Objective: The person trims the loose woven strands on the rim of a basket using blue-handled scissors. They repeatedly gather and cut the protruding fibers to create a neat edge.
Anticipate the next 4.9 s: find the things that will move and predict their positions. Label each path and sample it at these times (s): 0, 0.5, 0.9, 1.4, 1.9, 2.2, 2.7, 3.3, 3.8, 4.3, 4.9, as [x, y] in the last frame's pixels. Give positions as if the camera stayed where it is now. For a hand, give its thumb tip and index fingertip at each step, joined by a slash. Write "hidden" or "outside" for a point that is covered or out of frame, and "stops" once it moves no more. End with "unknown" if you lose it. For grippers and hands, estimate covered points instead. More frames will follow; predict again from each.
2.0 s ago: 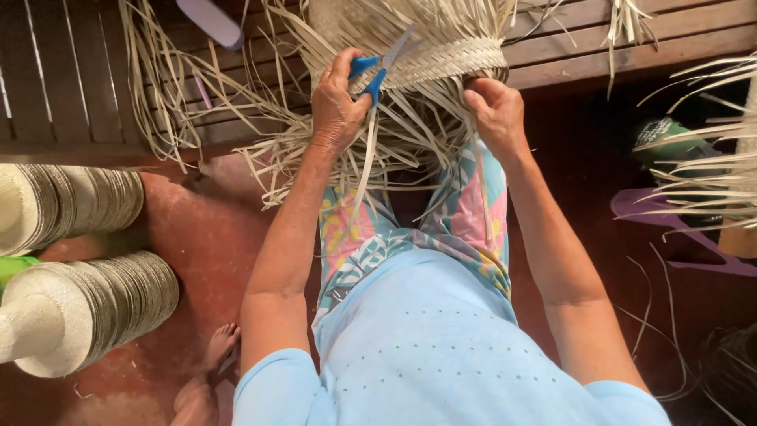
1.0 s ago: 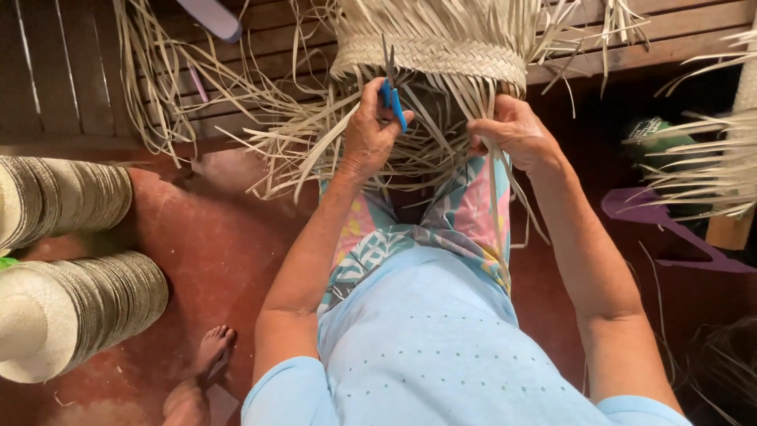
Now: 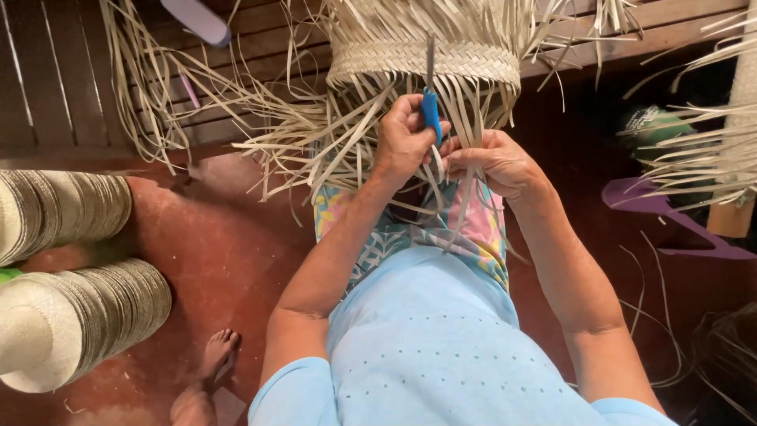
blue-handled scissors: [429, 95] [407, 101] [403, 97] [397, 98] [397, 96] [396, 95] [402, 100] [460, 224] [487, 205] [485, 204] [471, 208]
bunch of straw strand ends: hidden hidden hidden hidden hidden hidden [531, 220] [527, 234] [526, 238] [524, 236] [545, 226]
left hand: [449, 124]/[434, 104] [430, 129]/[413, 112] [427, 128]/[410, 111] [419, 127]/[403, 110] [419, 126]/[403, 109] [418, 126]/[403, 110] [422, 129]/[407, 111] [457, 256]/[461, 232] [490, 238]/[486, 222] [488, 242]/[485, 214] [471, 240]/[473, 231]
right hand: [448, 157]/[446, 149] [500, 178]/[497, 167] [485, 132]/[478, 116] [481, 112]/[476, 106] [472, 119]/[481, 119] [486, 136]/[488, 134] [507, 180]/[506, 175] [508, 183]/[502, 188] [502, 184]/[499, 192] [497, 186]/[496, 194] [523, 178]/[524, 176]

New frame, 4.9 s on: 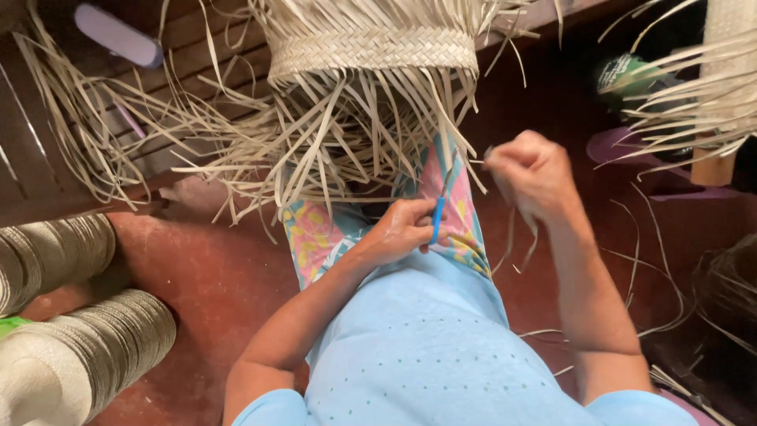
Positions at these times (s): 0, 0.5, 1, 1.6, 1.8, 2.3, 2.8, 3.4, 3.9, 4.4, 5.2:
blue-handled scissors: [441, 201] [409, 179] [388, 148] [407, 90] [397, 89] [381, 84] [383, 88] [381, 95] [342, 97] [353, 48] [403, 111]
woven straw basket: [373, 33] [373, 33] [373, 33] [372, 36] [370, 33] [374, 24] [375, 28] [374, 27] [396, 13] [372, 29] [399, 33]
left hand: [446, 235]/[447, 224] [420, 216]/[423, 198] [409, 176]/[407, 156] [427, 112]/[408, 91] [421, 112]/[400, 93] [410, 105]/[388, 91] [411, 112]/[390, 97] [404, 116]/[385, 101] [378, 97]/[362, 92] [375, 54]/[351, 28] [436, 145]/[419, 125]

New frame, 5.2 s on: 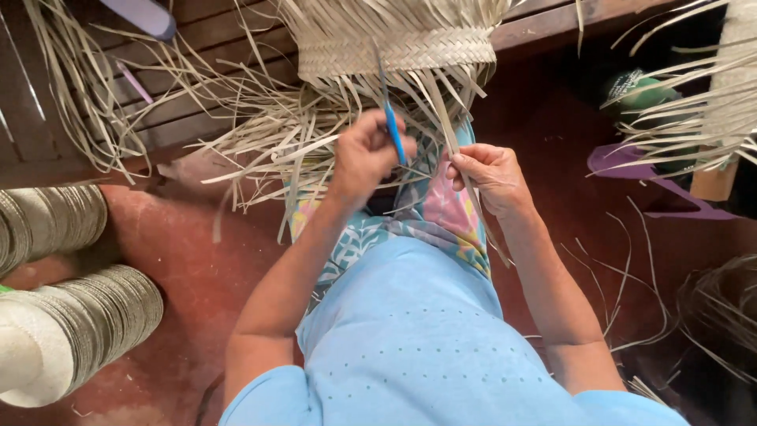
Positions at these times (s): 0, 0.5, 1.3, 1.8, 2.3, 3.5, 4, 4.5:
blue-handled scissors: [389, 111] [438, 198] [455, 181] [458, 182] [453, 185] [404, 170] [361, 152] [403, 79]
woven straw basket: [396, 33] [396, 32] [396, 32] [396, 32] [396, 32] [396, 32] [396, 32] outside
bunch of straw strand ends: [477, 207] [493, 215] [496, 214] [489, 217] [497, 223] hidden hidden hidden
left hand: [419, 148]/[405, 127] [447, 237]/[443, 210] [452, 218]/[450, 191] [465, 220]/[457, 205] [449, 217]/[442, 212] [412, 205]/[415, 184] [384, 180]/[377, 151] [435, 111]/[414, 68]
right hand: [449, 156]/[447, 154] [465, 159]/[463, 160] [460, 165]/[465, 160] stops

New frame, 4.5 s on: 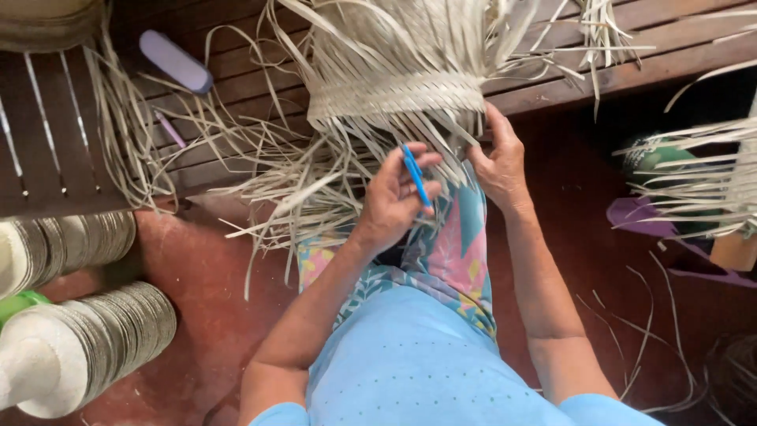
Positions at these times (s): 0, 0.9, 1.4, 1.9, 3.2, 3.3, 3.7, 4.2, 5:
blue-handled scissors: [409, 159] [252, 70] [255, 131] [280, 193] [315, 187] [297, 176] [275, 166] [316, 135] [319, 121]
woven straw basket: [396, 62] [352, 10] [334, 16] [339, 22] [350, 61] [354, 54] [364, 41] [360, 49] [357, 66]
left hand: [438, 190]/[421, 148] [276, 96]/[248, 81] [280, 146]/[265, 131] [312, 200]/[262, 177] [349, 189]/[305, 160] [337, 186]/[293, 158] [309, 169]/[267, 153] [321, 146]/[296, 124] [321, 138]/[288, 116]
right hand: [467, 141]/[478, 104] [368, 85]/[406, 45] outside [384, 12]/[378, 14] [414, 158]/[408, 106] [396, 159]/[388, 127] [390, 141]/[383, 142] [343, 154]/[352, 150] [525, 217]/[511, 220]

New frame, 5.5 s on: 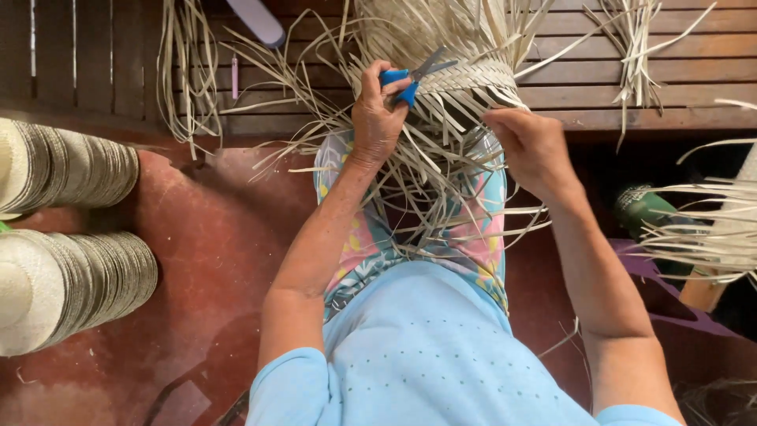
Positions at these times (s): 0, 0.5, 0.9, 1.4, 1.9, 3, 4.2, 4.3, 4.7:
blue-handled scissors: [410, 78] [424, 79] [426, 78] [422, 82] [421, 87] [421, 125] [492, 193] [491, 193] [479, 200]
woven straw basket: [435, 53] [432, 55] [438, 56] [438, 56] [441, 54] [471, 56] [492, 42] stops
left hand: [407, 97]/[391, 66] [419, 94]/[405, 62] [423, 95]/[409, 64] [416, 100]/[407, 68] [414, 104]/[405, 72] [446, 150]/[435, 130] [504, 225]/[494, 203] [502, 225]/[493, 207] [488, 226]/[485, 220]
right hand: [492, 125]/[483, 118] [445, 92]/[441, 99] [471, 115]/[467, 115] [462, 107]/[464, 104] [461, 96]/[458, 106] [495, 157]/[499, 151] [498, 172]/[503, 169] [498, 173]/[502, 170] [527, 162]/[531, 155]

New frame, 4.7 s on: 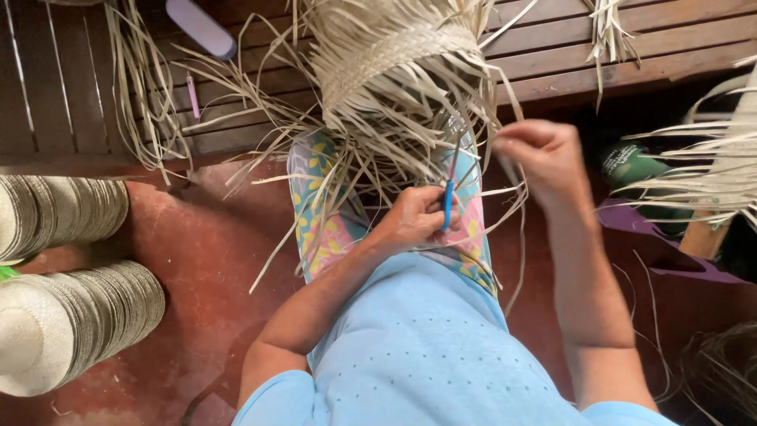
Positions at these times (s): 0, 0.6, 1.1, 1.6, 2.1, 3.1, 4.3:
blue-handled scissors: [450, 187] [354, 173] [334, 142] [379, 125] [376, 129] [388, 187] [412, 172]
woven straw basket: [399, 40] [399, 40] [399, 40] [373, 32] [368, 36] [382, 45] [396, 46]
left hand: [461, 214]/[459, 207] [380, 195]/[376, 181] [366, 155]/[362, 141] [404, 148]/[377, 114] [403, 153]/[384, 122] [410, 215]/[400, 192] [417, 201]/[408, 196]
right hand: [491, 142]/[495, 134] outside [566, 20]/[557, 3] [459, 84]/[435, 74] [397, 89]/[412, 96] [409, 138]/[413, 135] [423, 143]/[429, 142]

